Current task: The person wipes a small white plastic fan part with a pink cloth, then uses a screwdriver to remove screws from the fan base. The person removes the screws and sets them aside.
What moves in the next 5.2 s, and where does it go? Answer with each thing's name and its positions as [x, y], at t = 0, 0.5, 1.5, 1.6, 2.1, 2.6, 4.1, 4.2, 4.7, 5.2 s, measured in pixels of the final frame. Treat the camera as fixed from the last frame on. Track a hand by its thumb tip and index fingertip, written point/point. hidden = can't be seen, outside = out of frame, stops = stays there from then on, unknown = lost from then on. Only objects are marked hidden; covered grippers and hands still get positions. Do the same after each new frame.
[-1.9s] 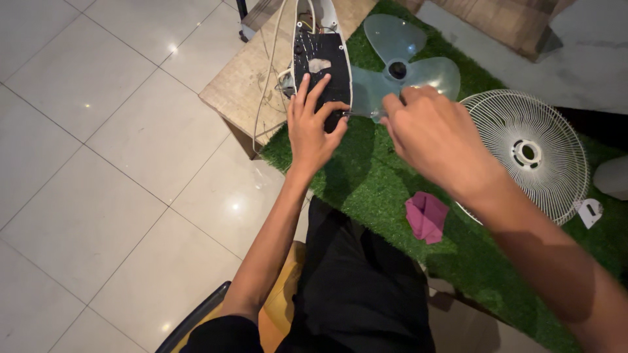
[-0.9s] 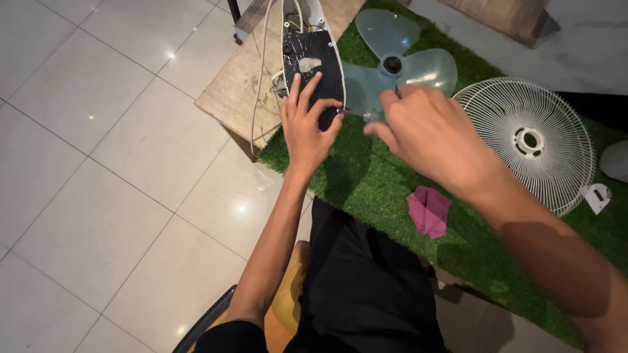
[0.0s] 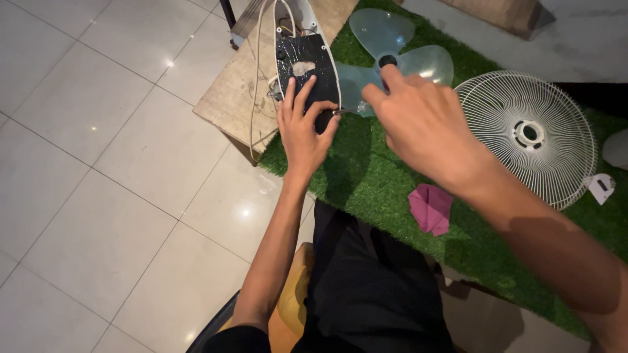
green-handled screwdriver: [367, 109] [364, 111] [365, 109] [364, 110] [364, 109] [366, 110] [385, 153] [380, 156] [375, 171] [373, 173]
right hand: [393, 119]/[383, 96] [388, 121]/[377, 97] [374, 121]/[378, 97] [387, 121]/[379, 99] [398, 117]/[379, 98] [374, 122]/[386, 104] [399, 164]/[393, 149] [395, 168]/[388, 153] [386, 182]/[386, 167] [380, 185]/[383, 168]

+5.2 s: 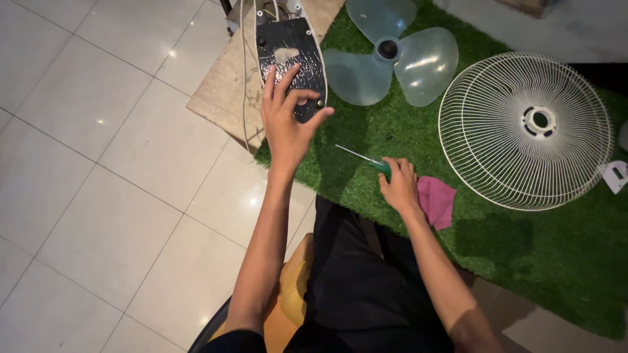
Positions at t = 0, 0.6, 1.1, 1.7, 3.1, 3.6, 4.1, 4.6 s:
green-handled screwdriver: [374, 163] [374, 163] [374, 163] [410, 120] [327, 97] [332, 98] [342, 94] [401, 97]
right hand: [381, 175]/[384, 158] [382, 175]/[385, 158] [384, 177]/[385, 159] [432, 116]/[432, 109] [342, 88]/[344, 72] [356, 104]/[352, 77] [374, 103]/[364, 77] [424, 112]/[426, 84]

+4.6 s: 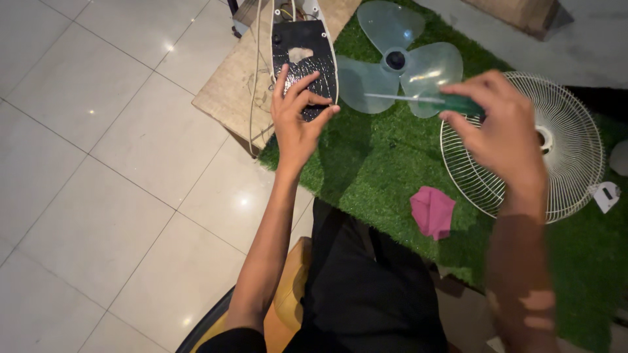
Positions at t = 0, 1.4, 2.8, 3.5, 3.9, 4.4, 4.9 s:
green-handled screwdriver: [430, 100] [377, 168] stops
small metal screw: [331, 105] [331, 102] [327, 107] [331, 108] [389, 117] [393, 145] [389, 144]
left hand: [335, 110]/[326, 104] [331, 108]/[323, 99] [326, 114]/[319, 86] [330, 117]/[321, 83] [330, 112]/[322, 79] [319, 109]/[326, 77] [306, 115]/[318, 70]
right hand: [440, 116]/[444, 89] [343, 111]/[335, 100] [333, 106]/[329, 107] [335, 105]/[333, 107] [393, 118]/[389, 117] [396, 147]/[396, 148] [392, 163]/[392, 157]

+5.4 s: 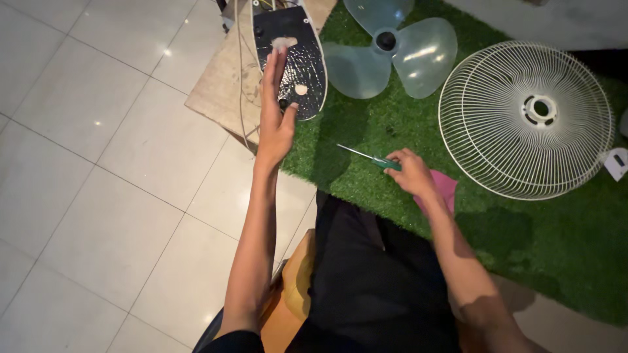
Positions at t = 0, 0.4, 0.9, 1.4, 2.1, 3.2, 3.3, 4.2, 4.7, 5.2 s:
green-handled screwdriver: [376, 160] [389, 132] [383, 93] [318, 104] [274, 101] [172, 115] [160, 119] [230, 111] [219, 112] [232, 113]
small metal screw: hidden hidden hidden [294, 100] [293, 103] [286, 111] [285, 111] [293, 104] [293, 101] [297, 100]
left hand: [297, 105]/[274, 49] [308, 97]/[283, 52] [307, 100]/[280, 54] [307, 104]/[284, 58] [309, 104]/[285, 60] [301, 103]/[269, 73] [301, 103]/[269, 72] [297, 111]/[289, 89] [303, 108]/[291, 96] [302, 112]/[293, 97]
right hand: [387, 173]/[389, 161] [400, 143]/[403, 129] [419, 86]/[427, 75] [358, 100]/[375, 76] [320, 98]/[349, 75] [302, 106]/[299, 87] [320, 106]/[282, 88] [338, 92]/[331, 75] [325, 95]/[299, 81] [333, 94]/[312, 77]

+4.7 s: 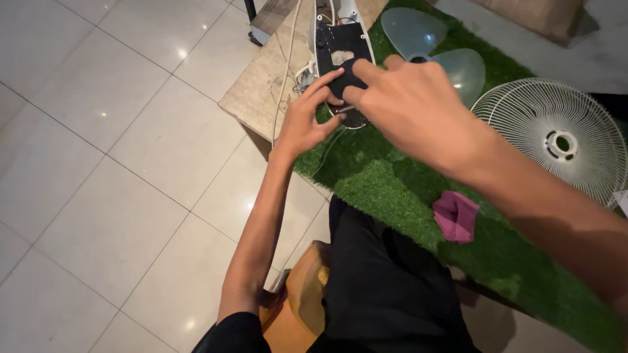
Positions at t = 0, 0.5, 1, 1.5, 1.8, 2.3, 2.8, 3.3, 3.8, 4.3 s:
green-handled screwdriver: [350, 108] [350, 108] [348, 108] [351, 108] [363, 107] [363, 108] [366, 107] [366, 107] [361, 106] [358, 108]
right hand: [379, 108]/[357, 92] [386, 108]/[368, 91] [386, 111]/[363, 90] [393, 117]/[365, 93] [387, 116]/[386, 93] [372, 116]/[383, 94] [394, 114]/[384, 89] [397, 117]/[383, 91] [399, 118]/[374, 92] [398, 116]/[372, 96]

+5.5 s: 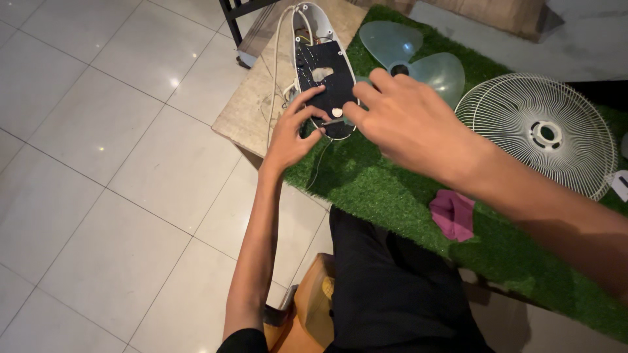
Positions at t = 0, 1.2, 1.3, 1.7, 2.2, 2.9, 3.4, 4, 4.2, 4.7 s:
green-handled screwdriver: [345, 120] [384, 109] [404, 107] [404, 156] [373, 175] hidden hidden hidden hidden hidden
small metal screw: [323, 125] hidden hidden hidden hidden [312, 130] stops
left hand: [321, 132]/[323, 121] [326, 134]/[317, 123] [326, 135]/[316, 123] [321, 136]/[322, 122] [321, 134]/[305, 124] [318, 138]/[301, 129] [316, 139]/[304, 131] [317, 145]/[307, 96] [317, 142]/[304, 88] [321, 142]/[307, 89]
right hand: [386, 129]/[360, 108] [410, 119]/[391, 96] [425, 124]/[412, 99] [414, 170]/[412, 152] [383, 186]/[381, 171] [316, 139]/[316, 126] [310, 133]/[317, 130] [315, 140]/[311, 130] [313, 140]/[308, 125] [319, 132]/[314, 123]

